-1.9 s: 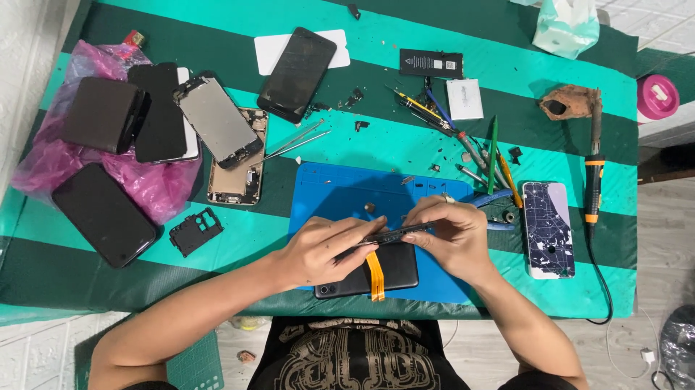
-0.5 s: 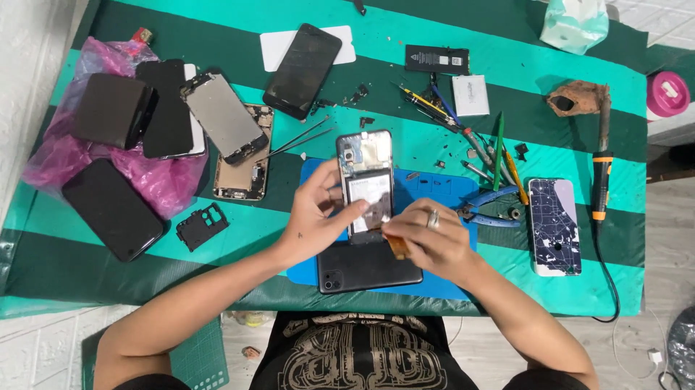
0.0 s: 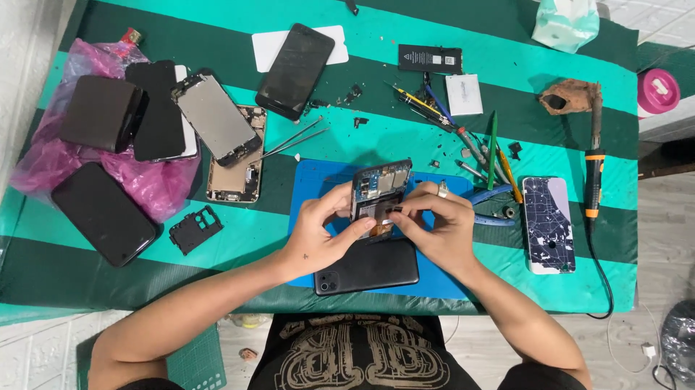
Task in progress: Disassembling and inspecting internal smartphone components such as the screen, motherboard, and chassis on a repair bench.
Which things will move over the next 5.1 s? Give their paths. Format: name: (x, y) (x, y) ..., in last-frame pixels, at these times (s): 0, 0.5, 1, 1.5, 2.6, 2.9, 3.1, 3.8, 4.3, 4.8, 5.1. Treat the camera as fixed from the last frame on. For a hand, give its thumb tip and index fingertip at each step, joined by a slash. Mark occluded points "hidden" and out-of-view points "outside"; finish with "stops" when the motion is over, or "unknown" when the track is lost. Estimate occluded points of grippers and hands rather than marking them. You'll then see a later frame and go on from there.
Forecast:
opened phone chassis with motherboard and orange flex cable: (379, 198) (378, 212) (380, 214) (372, 200) (365, 182) (365, 181) (364, 181) (367, 210) (371, 219) (373, 224) (375, 227)
left hand: (374, 218)/(375, 177) (364, 219)/(365, 214) (369, 221)/(367, 214) (367, 219)/(370, 184) (367, 223)/(327, 133) (365, 222)/(328, 134) (366, 221)/(329, 132) (367, 209)/(365, 181) (371, 224)/(364, 202) (367, 232)/(360, 212) (370, 236)/(365, 215)
right hand: (391, 211)/(397, 214) (384, 218)/(392, 219) (387, 218)/(393, 222) (367, 264)/(374, 236) (380, 229)/(372, 228) (376, 224)/(372, 225) (375, 226)/(369, 225) (391, 217)/(393, 207) (390, 220)/(399, 213) (393, 223)/(397, 219) (391, 225)/(395, 226)

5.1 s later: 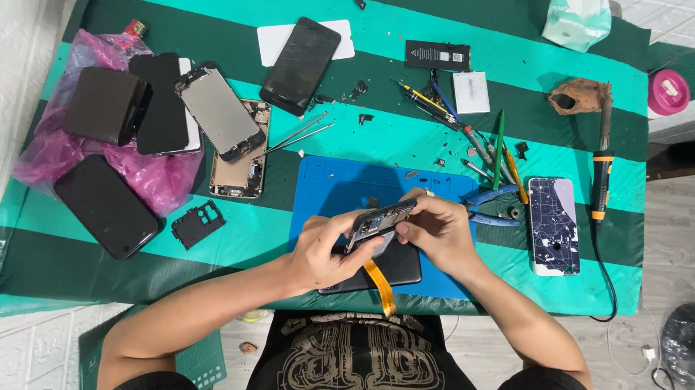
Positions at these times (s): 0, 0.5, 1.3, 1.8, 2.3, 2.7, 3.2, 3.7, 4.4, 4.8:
opened phone chassis with motherboard and orange flex cable: (379, 225) (368, 210) (368, 208) (378, 216) (380, 220) (379, 224) (377, 224) (375, 231) (377, 231) (383, 198)
left hand: (374, 234)/(369, 213) (367, 210)/(357, 185) (366, 210)/(360, 186) (375, 225)/(370, 203) (379, 229)/(371, 208) (379, 229)/(370, 212) (370, 227)/(362, 209) (374, 238)/(362, 207) (377, 235)/(363, 197) (381, 200)/(370, 154)
right hand: (395, 224)/(399, 224) (403, 220)/(406, 185) (388, 224)/(389, 224) (388, 223)/(393, 221) (389, 227)/(406, 222) (386, 231)/(413, 228) (384, 234)/(408, 228) (384, 237)/(397, 238) (383, 230)/(391, 233) (389, 196)/(392, 198)

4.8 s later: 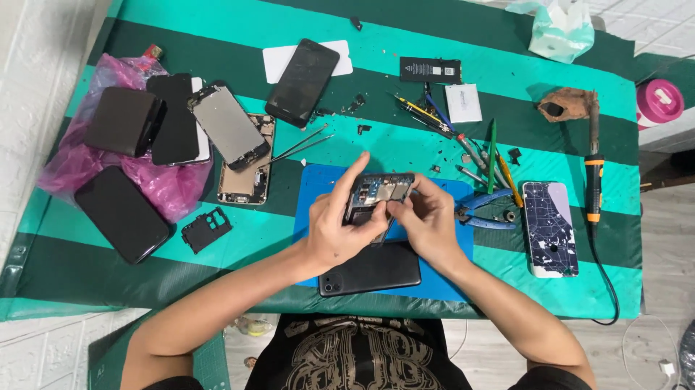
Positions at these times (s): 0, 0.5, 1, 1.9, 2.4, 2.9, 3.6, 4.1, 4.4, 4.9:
opened phone chassis with motherboard and orange flex cable: (379, 199) (376, 201) (354, 184) (376, 151) (364, 147) (367, 155) (370, 158) (376, 177) (365, 189) (360, 176)
left hand: (377, 201)/(364, 157) (374, 199)/(368, 151) (355, 171)/(338, 130) (373, 186)/(361, 146) (365, 180)/(355, 148) (370, 186)/(359, 155) (370, 188)/(362, 151) (353, 186)/(369, 151) (382, 235)/(382, 162) (373, 209)/(375, 164)
right hand: (385, 199)/(388, 200) (387, 199)/(392, 203) (375, 211)/(376, 195) (382, 199)/(381, 180) (378, 210)/(382, 186) (380, 209)/(387, 191) (380, 208)/(385, 209) (376, 219)/(380, 224) (366, 230)/(373, 234) (376, 221)/(372, 217)

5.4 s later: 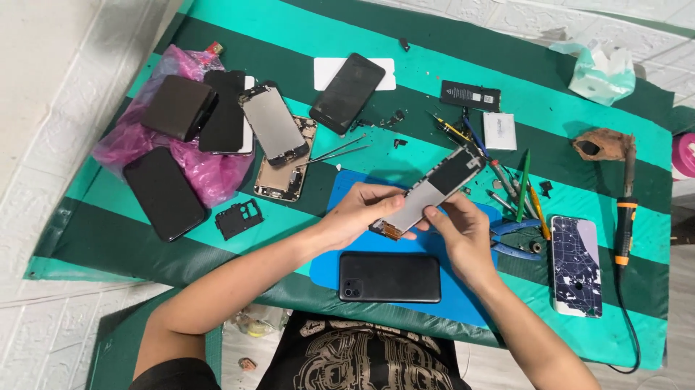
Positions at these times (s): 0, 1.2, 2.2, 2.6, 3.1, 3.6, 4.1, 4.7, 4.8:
opened phone chassis with motherboard and orange flex cable: (430, 192) (440, 179) (424, 185) (421, 188) (422, 189) (425, 187) (440, 180) (437, 184) (435, 184)
black display panel with white backing: (225, 112) (225, 112) (228, 105) (224, 103) (223, 52) (372, 133) (395, 152) stops
left hand: (414, 203)/(426, 198) (351, 154)/(351, 132) (247, 147)/(206, 115) (252, 142)/(196, 101) (253, 100)/(194, 49) (375, 147)/(384, 139) (405, 200)/(394, 142) (410, 203)/(386, 145) (411, 203)/(388, 147)
right hand: (431, 209)/(429, 198) (455, 189)/(449, 191) (441, 194)/(432, 198) (439, 196)/(433, 200) (437, 198)/(441, 207) (440, 195)/(441, 207) (443, 194)/(447, 198) (437, 197)/(446, 199) (435, 197)/(443, 198)

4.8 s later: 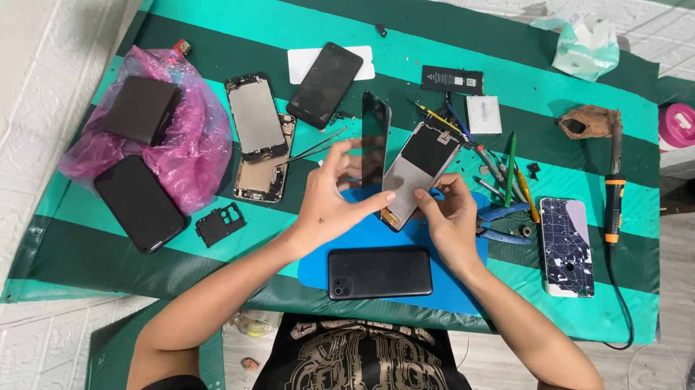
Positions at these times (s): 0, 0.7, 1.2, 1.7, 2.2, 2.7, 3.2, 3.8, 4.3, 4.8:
opened phone chassis with motherboard and orange flex cable: (419, 175) (421, 175) (421, 178) (424, 179) (424, 179) (432, 164) (435, 171) (423, 172) (421, 180) (418, 176)
black display panel with white backing: (374, 148) (368, 151) (367, 154) (363, 157) (368, 162) (393, 156) (408, 166) (414, 168) (416, 177) (415, 174)
left hand: (394, 198)/(366, 140) (392, 196)/(359, 145) (394, 196)/(360, 146) (391, 188)/(358, 144) (395, 194)/(357, 148) (399, 201)/(372, 149) (406, 211)/(387, 160) (406, 207)/(391, 165) (381, 193)/(398, 161) (379, 185)/(366, 126)
right hand: (420, 189)/(428, 189) (422, 189)/(433, 183) (422, 189)/(432, 185) (425, 186)/(437, 182) (423, 185)/(435, 183) (425, 189)/(433, 184) (421, 195)/(433, 182) (421, 195)/(433, 180) (437, 184)/(438, 185) (451, 175)/(443, 164)

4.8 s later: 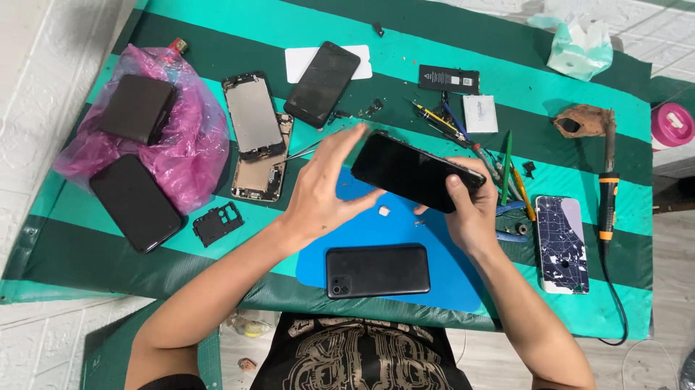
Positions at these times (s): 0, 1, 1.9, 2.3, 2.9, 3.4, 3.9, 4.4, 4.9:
opened phone chassis with motherboard and orange flex cable: (416, 174) (428, 181) (435, 178) (429, 180) (428, 178) (416, 191) (401, 168) stops
black display panel with white backing: (414, 172) (426, 179) (433, 178) (426, 185) (426, 183) (414, 193) (399, 163) stops
left hand: (378, 184)/(365, 125) (384, 201)/(378, 171) (378, 179)/(376, 157) (376, 174)/(374, 156) (373, 173)/(371, 159) (395, 208)/(405, 169) (383, 186)/(385, 157) (387, 193)/(388, 175) (380, 185)/(383, 162)
right hand: (449, 174)/(441, 162) (479, 172)/(454, 169) (472, 171)/(459, 169) (467, 181)/(456, 176) (479, 176)/(459, 173) (456, 172)/(437, 171) (434, 182)/(432, 168) (440, 182)/(437, 177) (447, 195)/(467, 146)

